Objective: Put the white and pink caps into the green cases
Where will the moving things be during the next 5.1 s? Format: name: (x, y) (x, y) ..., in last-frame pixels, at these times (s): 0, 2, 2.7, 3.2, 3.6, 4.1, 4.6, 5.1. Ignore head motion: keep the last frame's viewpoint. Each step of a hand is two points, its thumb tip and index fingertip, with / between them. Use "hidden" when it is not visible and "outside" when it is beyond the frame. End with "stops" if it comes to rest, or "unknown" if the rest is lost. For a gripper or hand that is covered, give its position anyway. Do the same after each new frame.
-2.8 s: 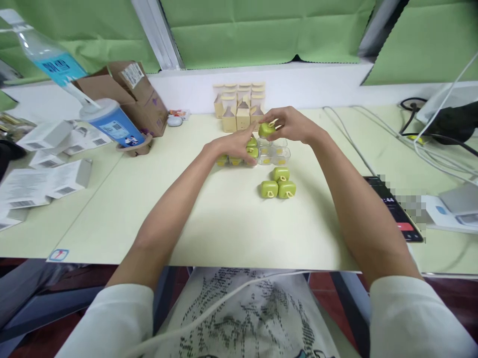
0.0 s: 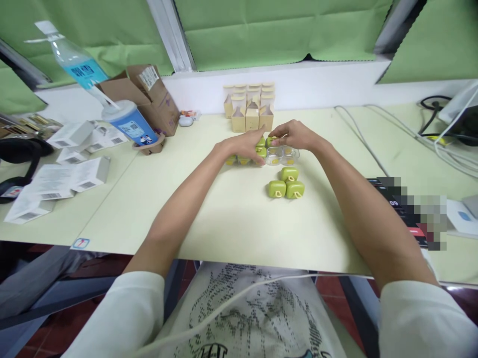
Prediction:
green case with loop: (277, 189) (277, 145) (274, 150) stops
green case with loop: (289, 174) (289, 174) (289, 174) (289, 174) (288, 175) (281, 137) (293, 133) (288, 140)
right hand: (270, 146)/(267, 141) (281, 151)/(271, 143) (275, 155)/(269, 153) (272, 152)/(270, 146) (268, 175)/(273, 166) (276, 145)/(276, 140) (286, 129)/(288, 129) (279, 142)/(284, 137)

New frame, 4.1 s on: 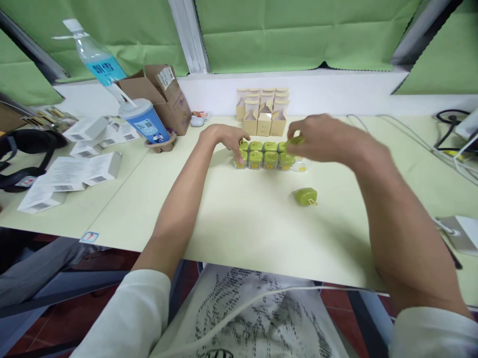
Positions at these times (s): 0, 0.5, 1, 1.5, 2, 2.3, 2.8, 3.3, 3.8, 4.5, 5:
green case with loop: (296, 142) (307, 139) (300, 146) stops
green case with loop: (305, 197) (305, 197) (305, 197) (305, 197) (305, 197) (304, 174) (305, 155) (304, 158) stops
left hand: (243, 165)/(251, 139) (243, 165)/(252, 139) (243, 164)/(250, 139) (243, 164)/(253, 141) (242, 164)/(254, 141) (247, 163)/(254, 141) (243, 164)/(254, 142) (243, 164)/(253, 141) (243, 164)/(254, 143) (246, 160)/(251, 138) (242, 116)/(249, 133)
right hand: (291, 150)/(290, 145) (301, 134)/(301, 135) (292, 147)/(296, 142) (294, 150)/(293, 151) (298, 187)/(311, 177) (299, 184)/(297, 177) (316, 158)/(297, 156) (309, 165)/(294, 156) (305, 166)/(297, 157) (304, 146)/(310, 143) (311, 118)/(291, 137)

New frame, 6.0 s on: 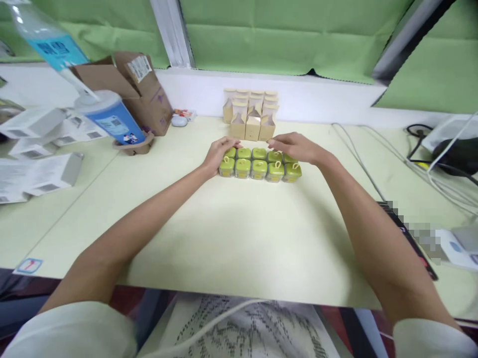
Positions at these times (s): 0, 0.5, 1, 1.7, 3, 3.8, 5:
black smartphone with cable: (407, 239) (407, 239) (407, 239) (395, 243) hidden (388, 197) (388, 197)
left hand: (237, 142)/(237, 148) (237, 147)/(239, 153) (237, 145)/(238, 152) (235, 144)/(238, 151) (236, 145)/(237, 152) (231, 143)/(226, 139) (251, 181)/(236, 150)
right hand: (267, 149)/(267, 152) (256, 182)/(257, 155) (275, 189)/(270, 152) (381, 245)/(410, 221) unknown

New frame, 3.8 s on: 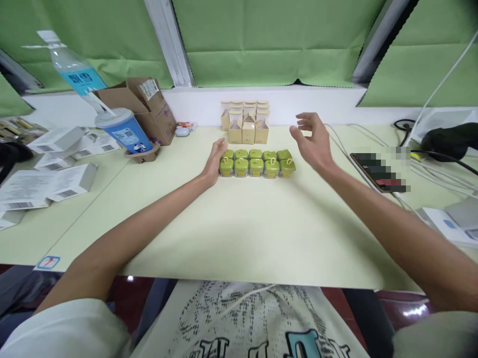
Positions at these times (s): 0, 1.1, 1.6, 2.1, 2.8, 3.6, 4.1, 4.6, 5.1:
green case with loop: (228, 154) (228, 154) (228, 154) (228, 154) (228, 154) (228, 154) (228, 155) (218, 179) (236, 213)
left hand: (229, 140)/(226, 138) (249, 174)/(234, 148) (241, 170)/(236, 171) (253, 198)/(241, 197) (252, 195)/(241, 197) (236, 178)/(223, 138) (237, 178)/(226, 141) stops
right hand: (295, 127)/(300, 117) (271, 178)/(287, 139) (280, 174)/(279, 176) (260, 201)/(266, 201) (260, 198)/(267, 201) (236, 140)/(237, 135) (229, 142)/(226, 144) (225, 177)/(221, 177) (235, 158)/(231, 156)

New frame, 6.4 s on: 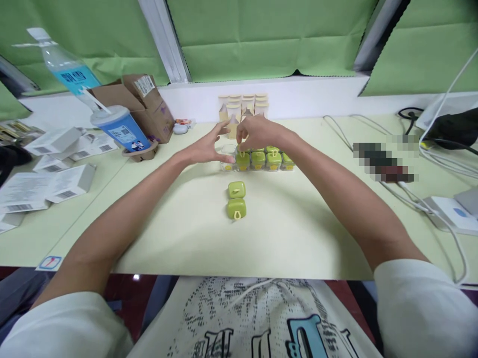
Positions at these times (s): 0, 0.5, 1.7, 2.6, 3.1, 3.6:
green case with loop: hidden (242, 151) hidden (255, 193) stops
green case with loop: (243, 158) (243, 160) hidden (258, 212) stops
green case with loop: (255, 148) (255, 148) (255, 148) (257, 148) (257, 148) (268, 141)
green case with loop: (258, 157) (258, 157) (258, 157) (258, 157) (259, 159) (273, 156)
left hand: (232, 165)/(231, 122) (244, 167)/(255, 132) (245, 172)/(253, 123) (258, 171)/(262, 114) (259, 172)/(264, 116) (259, 170)/(265, 117)

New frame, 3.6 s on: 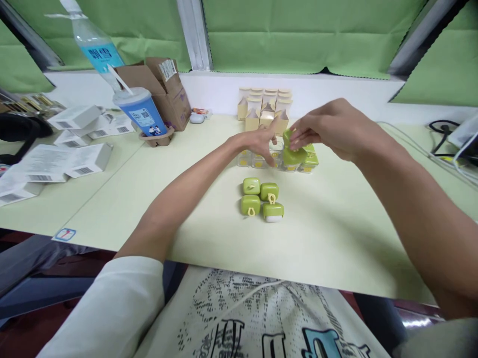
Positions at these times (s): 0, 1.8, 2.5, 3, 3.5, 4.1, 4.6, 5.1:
green case with loop: (290, 138) (291, 201) stops
green case with loop: (295, 154) (296, 222) stops
green case with loop: hidden (310, 125) (313, 193) stops
green case with loop: hidden (314, 144) (318, 214) stops
green case with loop: hidden hidden (309, 147) (309, 152) (331, 142) (335, 187) stops
green case with loop: (310, 159) (310, 159) (310, 159) (310, 161) (337, 161) (342, 207) stops
left hand: (274, 168)/(287, 113) (292, 170)/(298, 114) (301, 173)/(309, 118) (306, 172)/(308, 119) (306, 174)/(312, 120) (248, 164)/(236, 128) (252, 166)/(245, 140) unknown
right hand: (296, 125)/(292, 134) (324, 118)/(315, 121) (327, 145)/(323, 142) (310, 142)/(308, 141) (346, 135)/(342, 134) (341, 162)/(337, 151) (301, 172)/(307, 147) (295, 172)/(303, 141)

